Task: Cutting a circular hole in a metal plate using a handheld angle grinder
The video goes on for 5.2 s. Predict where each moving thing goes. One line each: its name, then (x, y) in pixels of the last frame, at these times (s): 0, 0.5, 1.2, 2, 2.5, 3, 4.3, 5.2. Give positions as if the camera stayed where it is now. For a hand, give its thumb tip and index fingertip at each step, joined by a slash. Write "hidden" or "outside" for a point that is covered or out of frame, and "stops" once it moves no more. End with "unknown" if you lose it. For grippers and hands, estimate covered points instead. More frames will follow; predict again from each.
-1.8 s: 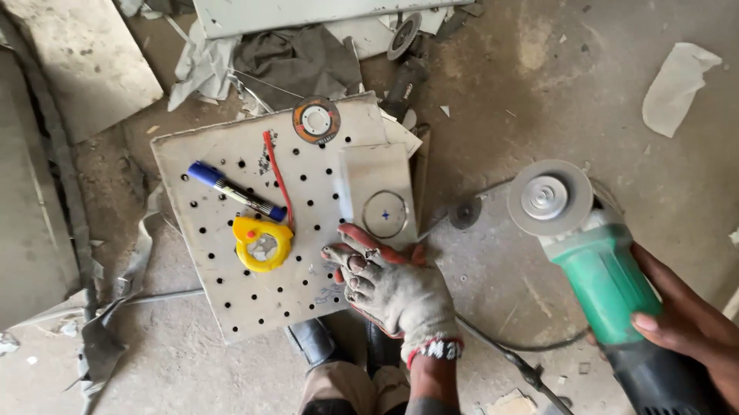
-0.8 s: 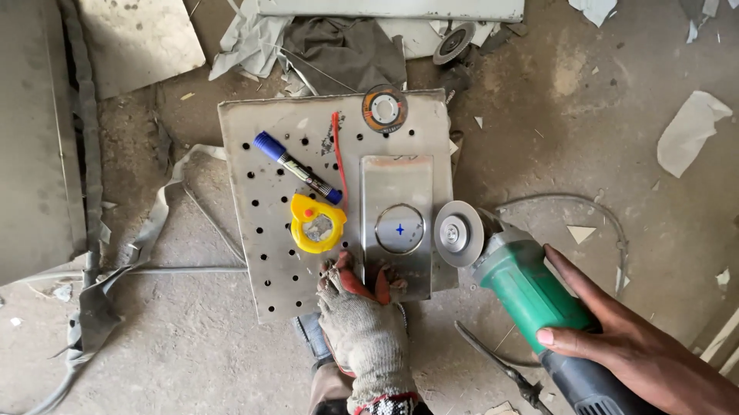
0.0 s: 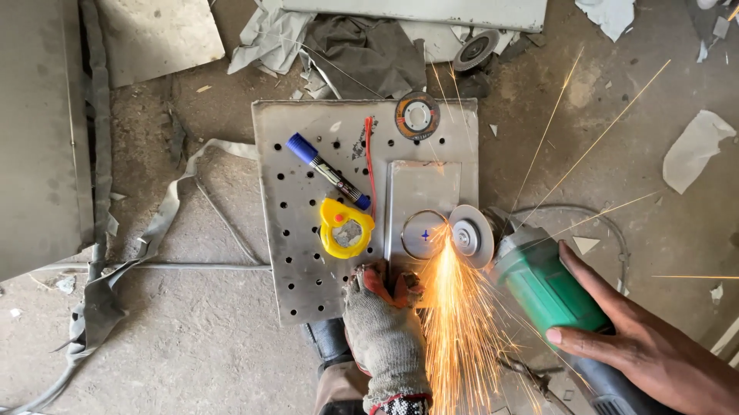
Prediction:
green angle grinder: (543, 290) (548, 258) (554, 272) (549, 307) (551, 267) (550, 236) (601, 305) (573, 288)
small metal plate with marked circle: (423, 227) (421, 228) (421, 233) (426, 229) (424, 231) (421, 232) (451, 228) (448, 227)
left hand: (389, 273)/(381, 273) (377, 274)/(375, 278) (392, 286)/(379, 278) (395, 277)/(381, 281) (363, 277)/(379, 284) (386, 284)/(370, 284) (433, 296)/(399, 230) (428, 298)/(390, 231)
right hand: (558, 331)/(559, 235) (559, 301)/(554, 198) (551, 322)/(535, 202) (557, 348)/(552, 236) (555, 310)/(550, 204) (561, 282)/(546, 180) (618, 336)/(612, 226) (580, 330)/(575, 226)

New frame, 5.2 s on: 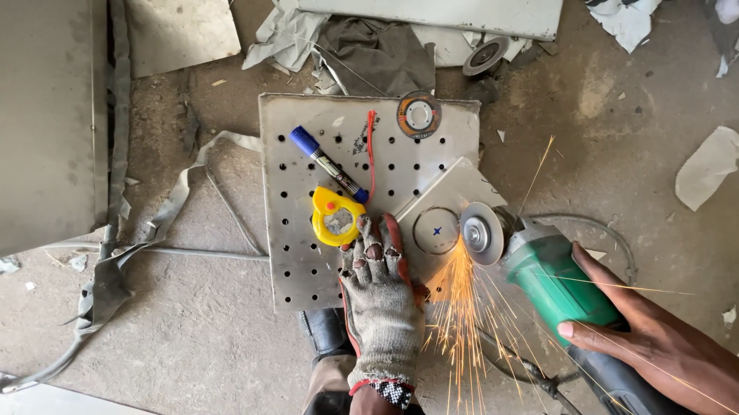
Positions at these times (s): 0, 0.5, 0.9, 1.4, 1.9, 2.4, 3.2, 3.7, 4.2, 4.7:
green angle grinder: (555, 286) (557, 251) (558, 231) (559, 246) (558, 285) (557, 262) (548, 218) (564, 279) (555, 286) (556, 250)
small metal plate with marked circle: (441, 224) (438, 226) (433, 232) (436, 233) (438, 229) (437, 230) (430, 237) (438, 229) (438, 229) (436, 235)
left hand: (419, 293)/(383, 223) (418, 290)/(380, 224) (418, 301)/(376, 227) (429, 297)/(382, 232) (431, 291)/(382, 231) (427, 294)/(379, 232) (435, 297)/(376, 237) (433, 290)/(384, 240) (427, 293)/(383, 237) (409, 279)/(384, 240)
right hand: (558, 326)/(562, 226) (567, 296)/(568, 201) (558, 276)/(551, 177) (567, 287)/(560, 184) (568, 332)/(566, 230) (565, 316)/(559, 210) (569, 262)/(534, 173) (589, 314)/(585, 226) (571, 318)/(575, 232) (571, 290)/(564, 198)

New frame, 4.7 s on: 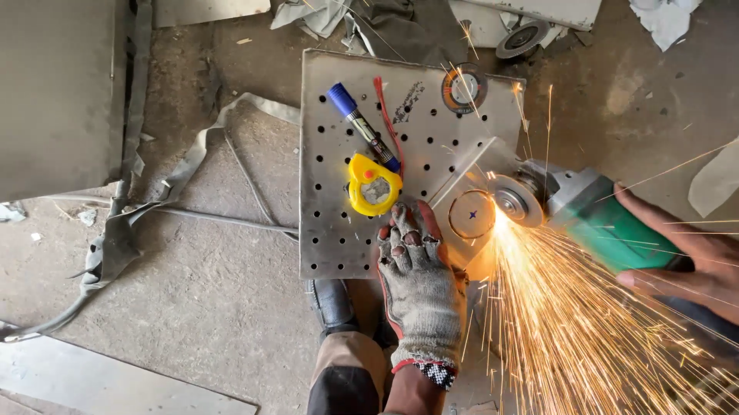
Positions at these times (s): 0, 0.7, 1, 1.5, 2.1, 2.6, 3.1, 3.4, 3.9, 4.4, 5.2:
green angle grinder: (604, 228) (611, 231) (613, 285) (599, 280) (605, 247) (617, 227) (608, 283) (600, 283) (607, 259) (611, 220) (675, 287)
small metal plate with marked circle: (475, 207) (476, 207) (478, 200) (480, 199) (476, 202) (479, 198) (485, 198) (484, 197) (482, 199) (481, 204) (519, 209)
left hand: (441, 250)/(421, 209) (467, 277)/(427, 208) (481, 271)/(424, 209) (468, 265)/(423, 208) (441, 248)/(416, 209) (471, 277)/(425, 205) (472, 270)/(430, 205) (478, 270)/(427, 205) (457, 259)/(421, 208) (459, 265)/(424, 208) (471, 195)/(499, 146)
right hand: (618, 268)/(616, 176) (635, 278)/(623, 185) (631, 322)/(624, 232) (611, 305)/(611, 223) (624, 284)/(618, 199) (630, 271)/(631, 187) (627, 312)/(635, 228) (617, 311)/(624, 224) (618, 296)/(625, 207) (631, 264)/(623, 177) (692, 323)/(692, 228)

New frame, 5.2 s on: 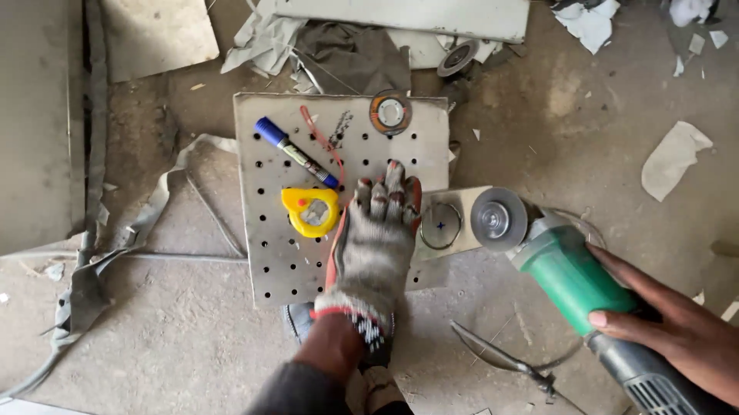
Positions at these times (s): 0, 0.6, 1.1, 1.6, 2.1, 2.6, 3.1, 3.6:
green angle grinder: (574, 280) (557, 266) (547, 254) (541, 224) (548, 228) (547, 275) (546, 253) (553, 227)
small metal plate with marked circle: (436, 224) (436, 208) (430, 209) (422, 216) (427, 217) (431, 214) (430, 213) (426, 219)
left hand: (395, 215)/(409, 169) (388, 198)/(418, 159) (356, 169)/(375, 143) (319, 186)/(364, 148) (371, 199)/(399, 164) (375, 216)/(406, 165) (350, 233)/(404, 160) (306, 192)/(364, 150)
right hand: (588, 313)/(583, 224) (556, 287)/(560, 206) (553, 290)/(557, 213) (551, 262)/(549, 184) (552, 265)/(548, 185) (544, 311)/(547, 216) (550, 297)/(551, 211) (565, 261)/(560, 186)

